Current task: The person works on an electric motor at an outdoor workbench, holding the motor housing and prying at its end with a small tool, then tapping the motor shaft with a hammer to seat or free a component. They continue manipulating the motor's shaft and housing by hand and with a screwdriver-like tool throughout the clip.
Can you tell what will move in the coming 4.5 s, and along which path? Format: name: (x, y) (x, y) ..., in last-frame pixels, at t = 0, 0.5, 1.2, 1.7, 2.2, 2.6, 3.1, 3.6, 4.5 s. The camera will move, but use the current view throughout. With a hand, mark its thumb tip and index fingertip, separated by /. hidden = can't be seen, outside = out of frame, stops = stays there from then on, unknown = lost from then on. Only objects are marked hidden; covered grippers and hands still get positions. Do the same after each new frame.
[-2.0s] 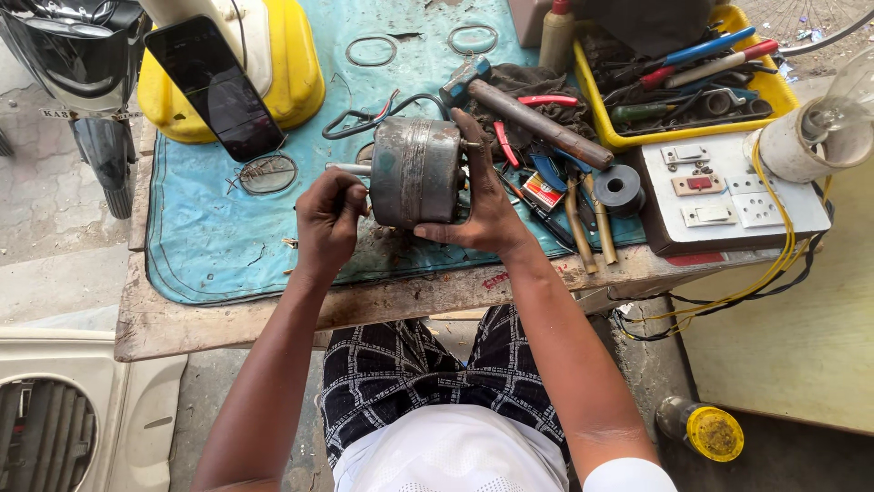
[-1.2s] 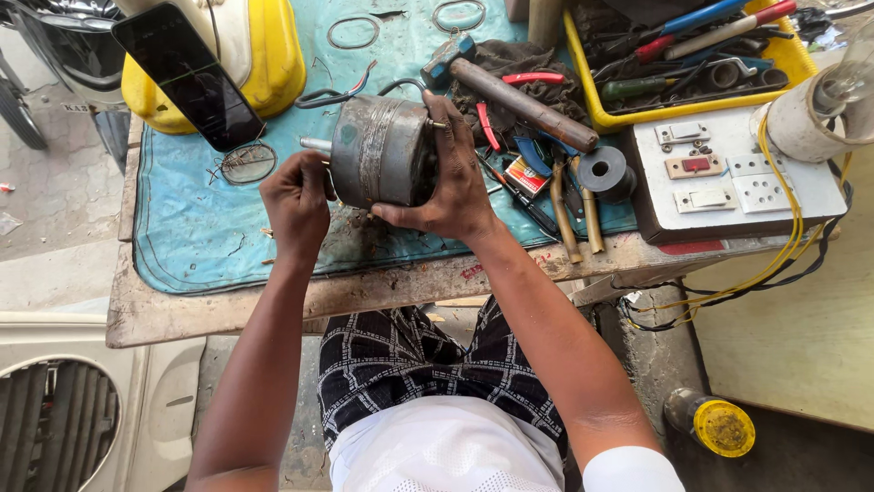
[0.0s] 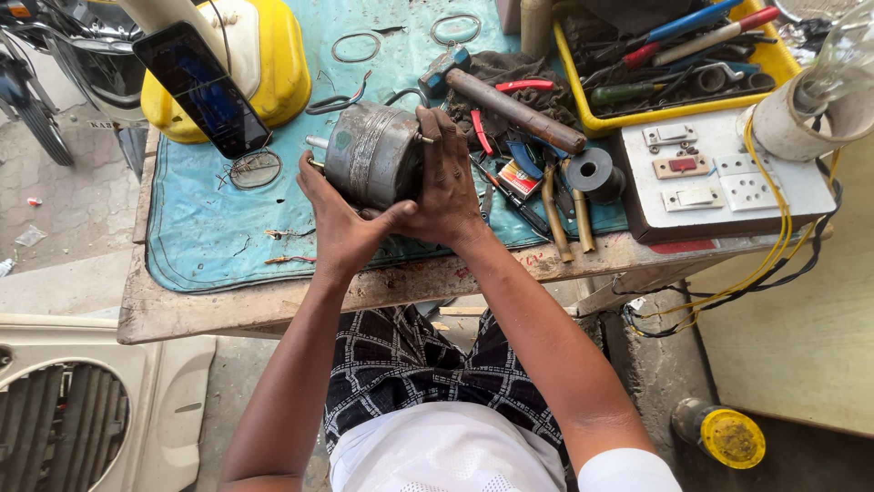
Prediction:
grey cylindrical electric motor: (373, 156) (391, 150) (405, 143) (407, 147) (420, 148) (429, 148) (437, 149) (434, 152) (422, 145)
hammer with blue head: (501, 104) (501, 104) (501, 104) (489, 82) (516, 17) (415, 19) (403, 1) (404, 25) outside
left hand: (413, 196)/(301, 142) (417, 194)/(330, 117) (403, 193)/(369, 72) (417, 190)/(358, 68) (434, 193)/(378, 88) (441, 196)/(394, 108) (449, 201)/(402, 111) (445, 201)/(401, 109) (454, 195)/(374, 96)
right hand: (371, 212)/(426, 109) (427, 226)/(449, 110) (416, 202)/(458, 127) (503, 113)/(517, 76) (536, 21)/(545, 3) (464, 22)/outside (454, 8)/outside (451, 23)/outside outside

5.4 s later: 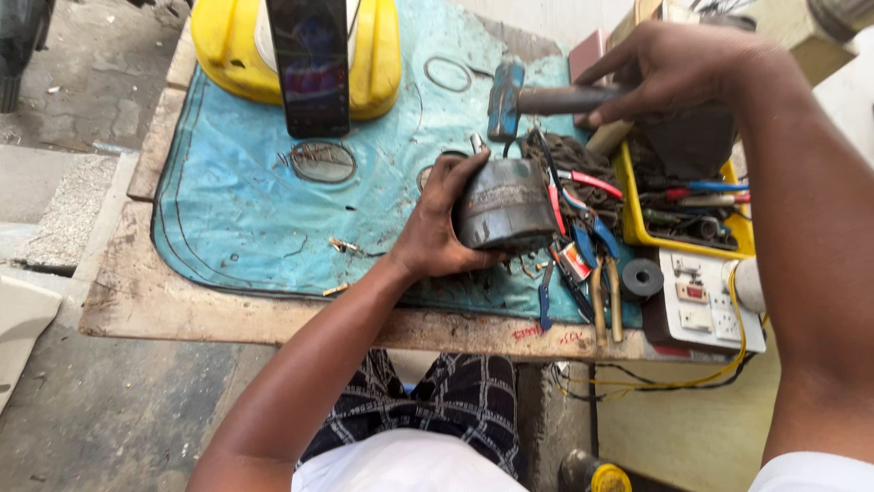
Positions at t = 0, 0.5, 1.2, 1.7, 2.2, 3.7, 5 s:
hammer with blue head: (567, 100) (545, 86) (567, 84) (555, 93) (552, 87) (570, 40) (607, 112)
left hand: (504, 258)/(491, 146) (502, 265)/(491, 155) (507, 260)/(476, 170) (506, 263)/(475, 170) (505, 265)/(475, 173) (506, 264)/(476, 172) (503, 261)/(485, 160)
right hand: (587, 132)/(582, 92) (568, 112)/(554, 75) (589, 112)/(574, 78) (571, 109)/(562, 65) (572, 111)/(560, 68) (590, 86)/(576, 39) (605, 142)/(612, 104)

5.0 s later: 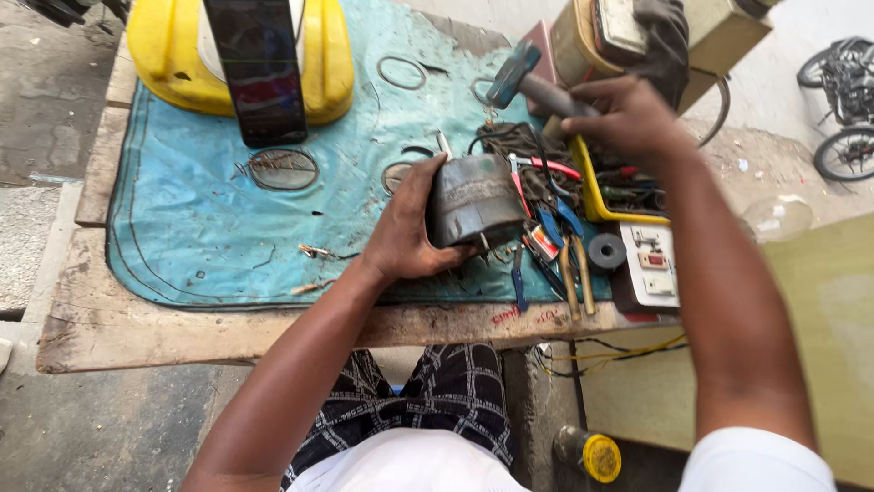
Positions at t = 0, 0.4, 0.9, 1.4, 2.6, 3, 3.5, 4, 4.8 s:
grey cylindrical electric motor: (478, 201) (464, 202) (456, 207) (435, 211) (461, 202) (463, 201) (461, 203) (446, 213) (449, 212)
hammer with blue head: (553, 97) (525, 155) (535, 181) stops
left hand: (470, 251)/(441, 153) (462, 253)/(433, 162) (463, 257)/(424, 178) (446, 259)/(399, 186) (465, 257)/(415, 168) (467, 257)/(417, 168) (466, 257)/(416, 168) (454, 270)/(410, 179) (455, 269)/(412, 177)
right hand: (554, 126)/(557, 89) (508, 166)/(515, 136) (575, 275)/(574, 266) (665, 289)/(670, 281) (493, 256)/(497, 245) (493, 256)/(498, 246) (482, 251)/(491, 237) (539, 271)/(554, 255) (645, 264)/(634, 253)

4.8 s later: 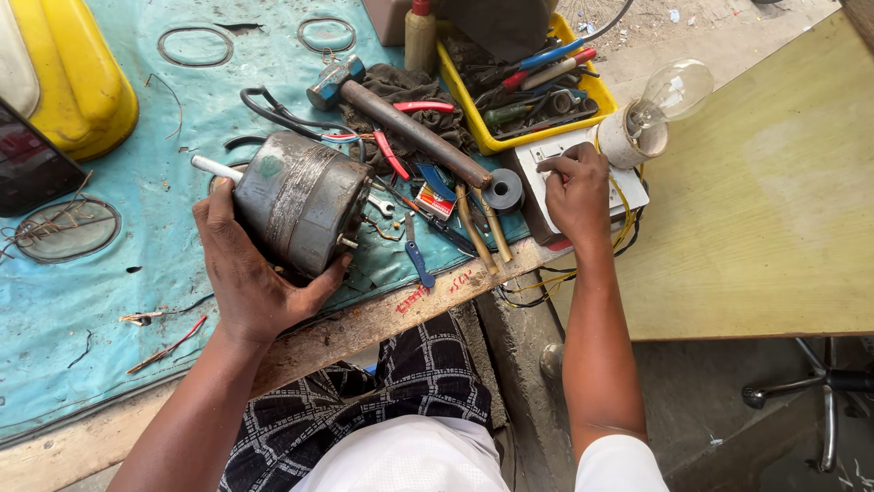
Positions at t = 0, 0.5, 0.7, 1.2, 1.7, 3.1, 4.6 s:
grey cylindrical electric motor: (302, 201) (308, 196) (309, 193) (315, 189) (323, 182) stops
small metal nut: hidden hidden hidden (383, 220) (387, 211) (392, 204) (381, 211)
left hand: (341, 258)/(230, 177) (349, 249)/(244, 179) (352, 242)/(241, 174) (360, 239)/(241, 171) (367, 235)/(247, 166) stops
right hand: (558, 173)/(545, 166) (538, 166)/(543, 163) (540, 157)/(543, 153) (388, 229)/(388, 216) (390, 216)/(390, 207) (392, 206)/(402, 210) (379, 220)/(386, 219)

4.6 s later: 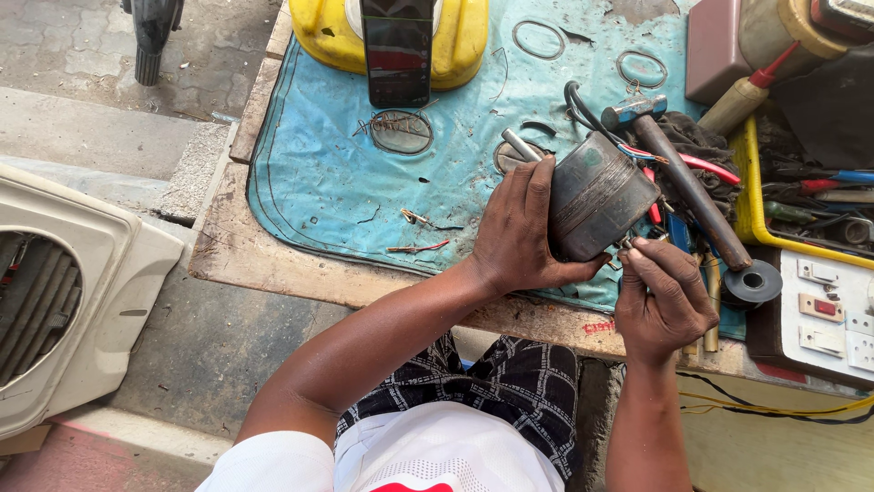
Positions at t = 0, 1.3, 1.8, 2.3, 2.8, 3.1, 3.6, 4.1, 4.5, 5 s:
right hand: (619, 250)/(630, 253) (646, 245)/(632, 242) (636, 247)/(632, 246) (634, 236)/(641, 236) (629, 248)/(641, 240) (629, 245)/(640, 243) (634, 245)/(647, 240) (631, 243)/(644, 240) (632, 243)/(645, 238) (639, 238)/(641, 242)

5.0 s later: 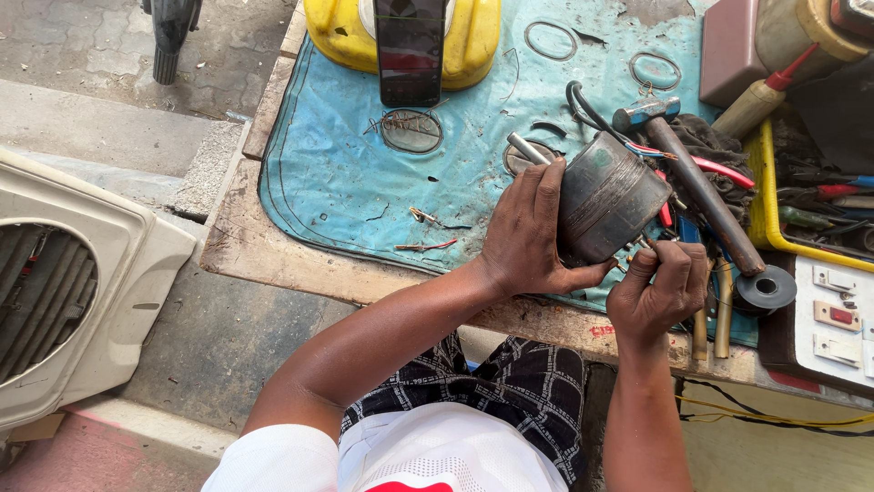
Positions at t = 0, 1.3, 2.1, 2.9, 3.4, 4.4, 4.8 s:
right hand: (650, 241)/(652, 245) (647, 238)/(654, 239) (642, 246)/(653, 240) (643, 252)/(654, 246) (659, 237)/(650, 258) (634, 262)/(649, 250) (634, 258)/(648, 248)

